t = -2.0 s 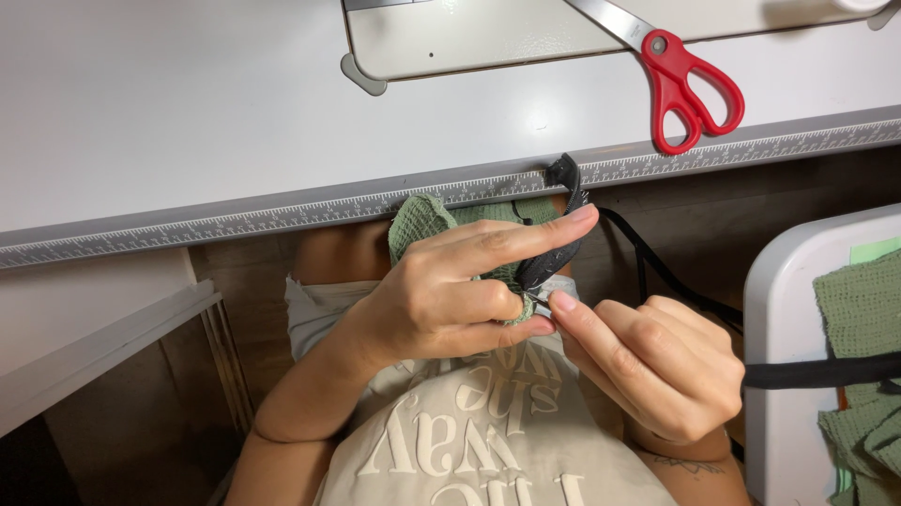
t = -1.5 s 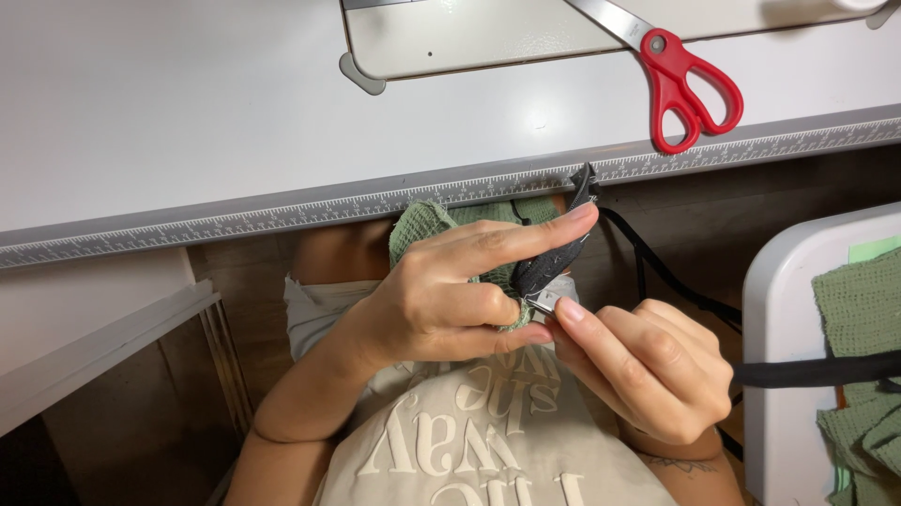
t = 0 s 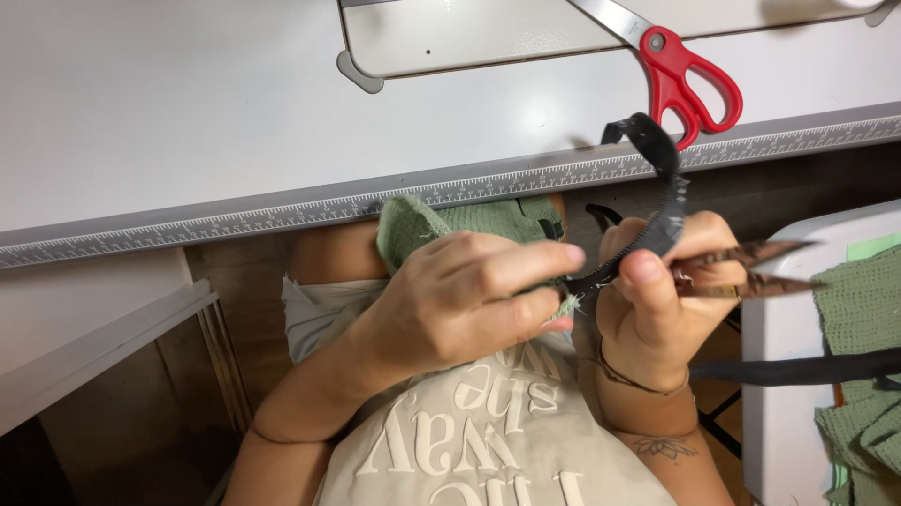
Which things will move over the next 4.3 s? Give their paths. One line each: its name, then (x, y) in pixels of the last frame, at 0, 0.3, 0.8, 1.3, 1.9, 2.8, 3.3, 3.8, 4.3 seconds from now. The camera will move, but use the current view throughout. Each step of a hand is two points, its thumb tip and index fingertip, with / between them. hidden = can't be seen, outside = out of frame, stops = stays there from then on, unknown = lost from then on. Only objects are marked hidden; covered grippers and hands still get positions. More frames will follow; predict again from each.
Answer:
black zipper tape: (662, 229) (550, 228) (567, 221) (563, 253) (560, 250) (574, 242) (632, 232) (588, 231) (584, 226)
metal thread snips: (735, 270) (649, 201) (592, 308) (584, 315) (572, 300) (630, 288) (711, 272) (660, 289) (608, 317)
left hand: (569, 321)/(554, 298) (545, 326)/(510, 316) (541, 331)/(502, 324) (540, 327)/(500, 320) (547, 312)/(500, 312) (565, 331)/(536, 326) (571, 298)/(539, 277) (553, 334)/(516, 322) (556, 328)/(516, 320)
right hand: (639, 254)/(658, 268) (628, 239)/(626, 182) (597, 319)/(605, 259) (590, 318)/(596, 304) (601, 291)/(585, 294) (564, 288)/(632, 277) (625, 260)/(689, 261) (636, 284)/(683, 242) (619, 316)/(626, 292)

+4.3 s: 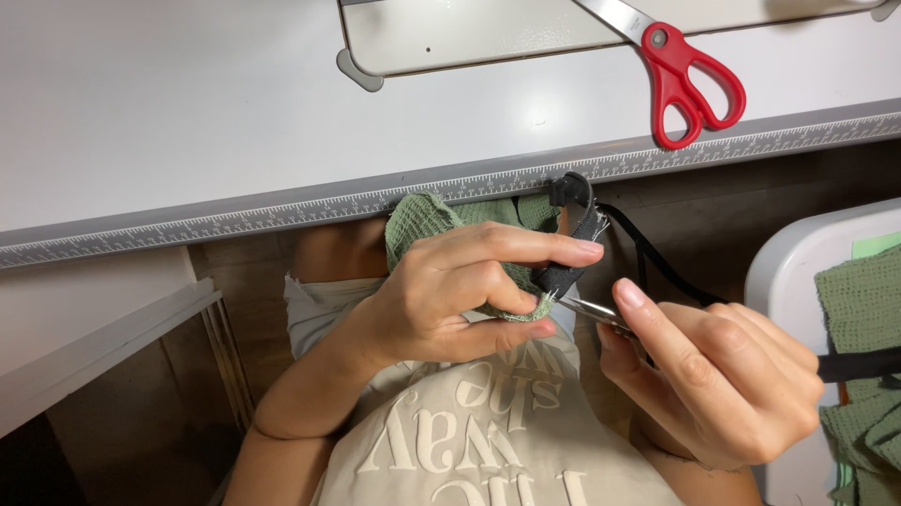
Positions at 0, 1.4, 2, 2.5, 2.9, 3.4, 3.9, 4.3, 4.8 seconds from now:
black zipper tape: (583, 225) (583, 222) (673, 225) (575, 206) (572, 224) (580, 225) (577, 221) stops
metal thread snips: (608, 316) (580, 302) (753, 294) (644, 210) (616, 316) (602, 315) (618, 326) (600, 319) (581, 313)
left hand: (555, 327)/(515, 319) (561, 327)/(528, 322) (548, 272)/(531, 266) (562, 332)/(530, 314) (563, 331)/(519, 321) (566, 333)/(532, 320) (567, 333)/(524, 322) (565, 330)/(520, 324) (563, 326)/(504, 321)
right hand: (619, 315)/(626, 290) (589, 306)/(598, 284) (648, 253)/(720, 275) (577, 225)/(627, 224) (615, 309)/(635, 282) (606, 313)/(616, 285) (617, 330)/(633, 294) (609, 323)/(613, 288) (587, 310)/(590, 283)

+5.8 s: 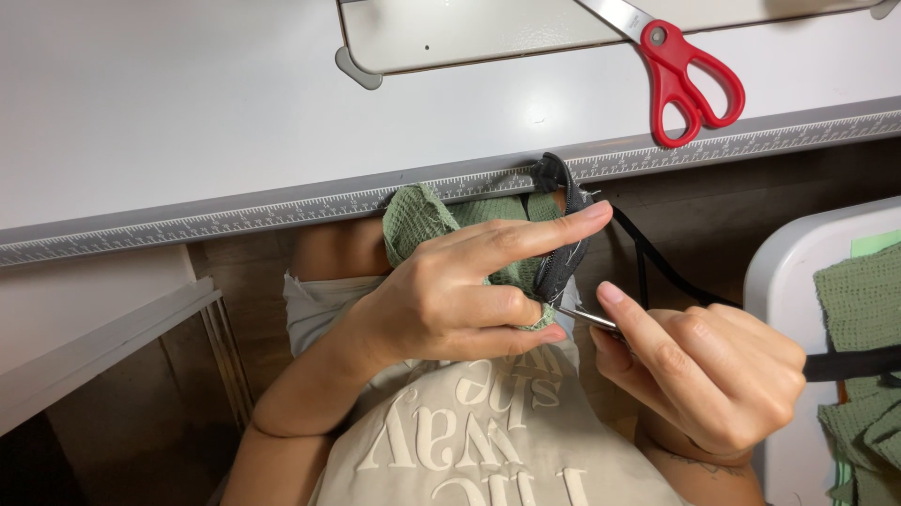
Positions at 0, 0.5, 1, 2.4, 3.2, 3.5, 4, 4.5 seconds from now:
green waffle fabric piece: (439, 219) (432, 217) (423, 216) (425, 216) (430, 219) (433, 209) (414, 221) (421, 216)
black zipper tape: (576, 205) (568, 234) (643, 213) (583, 207) (613, 244) (680, 227) (575, 219) (582, 215)
metal thread snips: (600, 323) (684, 292) (699, 263) (585, 305) (672, 281) (731, 272) (653, 285) (591, 297)
left hand: (564, 330)/(505, 325) (563, 318)/(502, 313) (578, 287)/(548, 254) (565, 330)/(509, 313) (569, 334)/(546, 311) (564, 302)/(537, 294) (546, 318)/(510, 313) (558, 310)/(518, 307)
right hand: (610, 321)/(608, 294) (653, 285)/(681, 278) (603, 249)/(676, 274) (591, 303)/(599, 275) (606, 315)/(666, 278) (634, 263)/(696, 279) (635, 286)/(676, 235) (600, 304)/(615, 288)

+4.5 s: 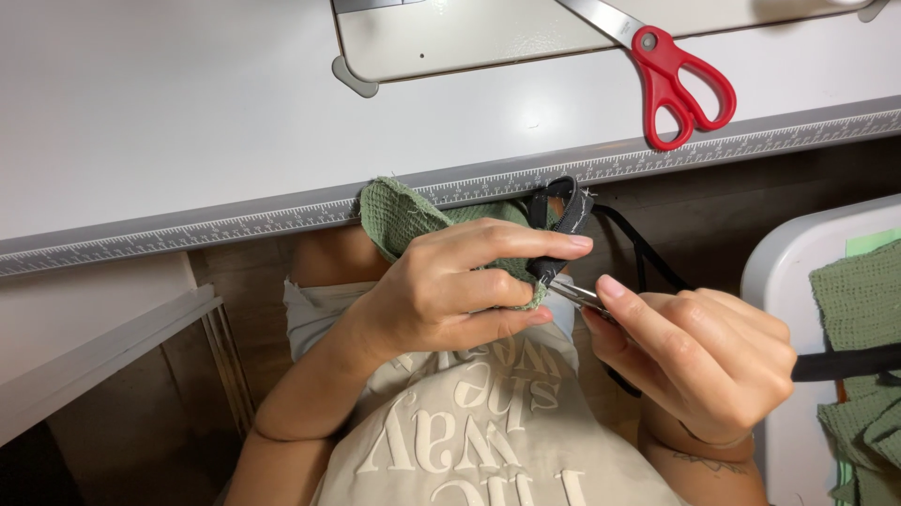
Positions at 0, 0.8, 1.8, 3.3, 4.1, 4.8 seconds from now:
black zipper tape: (574, 218) (584, 222) (582, 225) (564, 242) (617, 189) (580, 176)
metal thread snips: (586, 298) (588, 305) (570, 305) (621, 305) (666, 220) (653, 262)
left hand: (552, 311)/(513, 308) (556, 327)/(518, 316) (556, 328)/(509, 319) (549, 324)/(510, 316) (558, 271)/(541, 264) (559, 298)/(531, 285)
right hand: (595, 305)/(609, 289) (589, 313)/(612, 293) (586, 308)/(589, 298) (617, 316)/(641, 278) (592, 225)/(609, 228) (629, 277)/(643, 238)

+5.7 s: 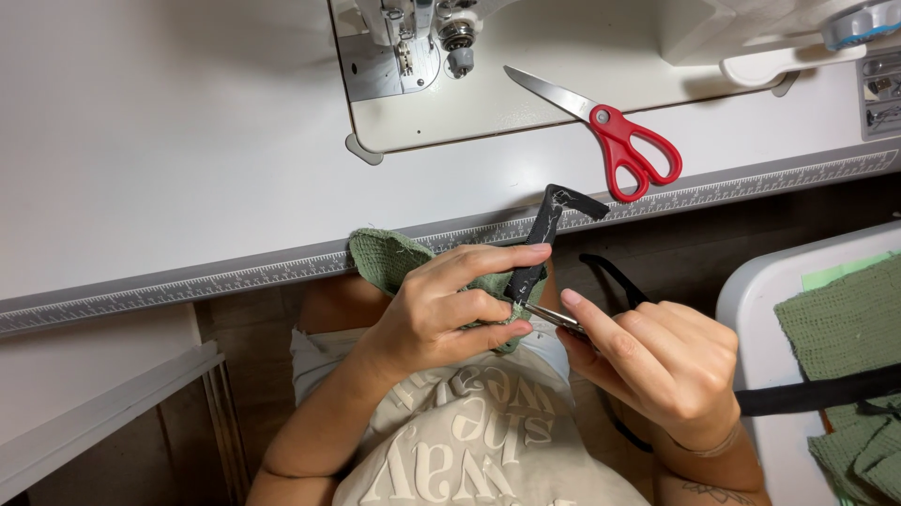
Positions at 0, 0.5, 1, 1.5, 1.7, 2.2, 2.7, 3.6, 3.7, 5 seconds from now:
black zipper tape: (543, 229) (546, 235) (555, 238) (603, 246) (621, 250) (543, 244) (546, 249) (541, 240) (538, 238) (531, 256)
metal thread snips: (563, 322) (550, 318) (544, 315) (654, 284) (663, 301) (601, 234) (560, 328) (577, 307) (569, 319) (648, 309)
left hand: (532, 326)/(498, 320) (532, 332)/(503, 326) (538, 341)/(513, 335) (528, 305)/(511, 295) (541, 310)/(515, 286) (532, 340)/(502, 331) (537, 346)/(497, 340) (538, 337)/(500, 334) (536, 338)/(499, 332) (541, 330)/(513, 315)
right hand: (567, 325)/(571, 296) (553, 317)/(556, 289) (551, 320)/(556, 295) (588, 266)/(644, 284) (601, 283)/(657, 297) (576, 252)/(609, 220) (579, 331)/(565, 298) (578, 313)/(574, 279) (577, 316)/(568, 288) (590, 303)/(642, 311)

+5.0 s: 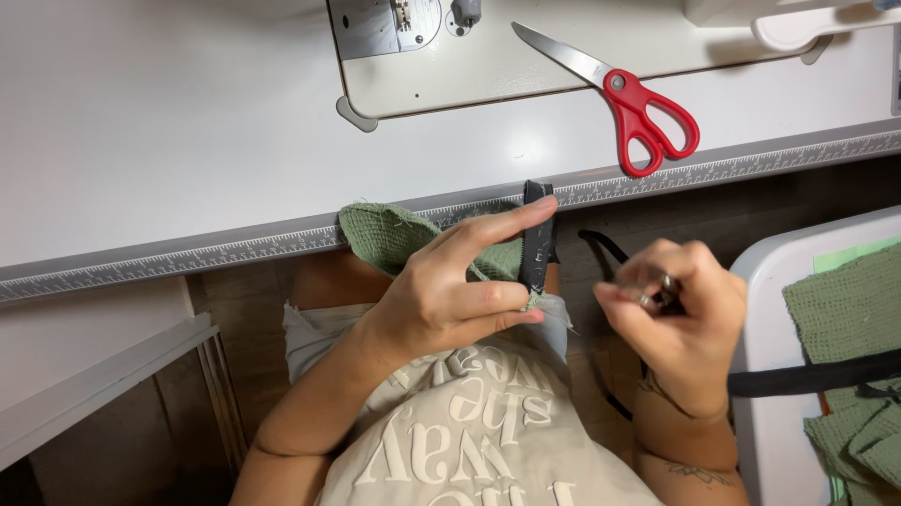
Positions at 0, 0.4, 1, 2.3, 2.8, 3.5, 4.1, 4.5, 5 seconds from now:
green waffle fabric piece: (397, 239) (380, 244) (381, 241) (384, 241) (383, 238) (375, 242) stops
black zipper tape: (536, 236) (592, 221) (541, 229) (546, 225) (538, 219) (573, 221) (515, 228) (523, 228) (530, 234)
metal thread snips: (659, 294) (649, 259) (595, 306) (559, 303) (526, 283) (636, 247) (586, 215) (551, 304) (547, 305)
left hand: (546, 316)/(515, 300) (532, 281)/(520, 273) (527, 310)/(506, 301) (537, 308)/(509, 304) (526, 305)/(502, 305) (502, 272)/(501, 262) (514, 311)/(489, 302) (525, 310)/(489, 304) (526, 322)/(493, 312)
right hand: (596, 286)/(653, 295) (558, 263)/(632, 269) (584, 305)/(606, 259) (561, 303)/(580, 278) (539, 290)/(537, 263) (553, 250)/(623, 262) (574, 251)/(585, 181) (566, 311)/(573, 296) (557, 312)/(567, 298)

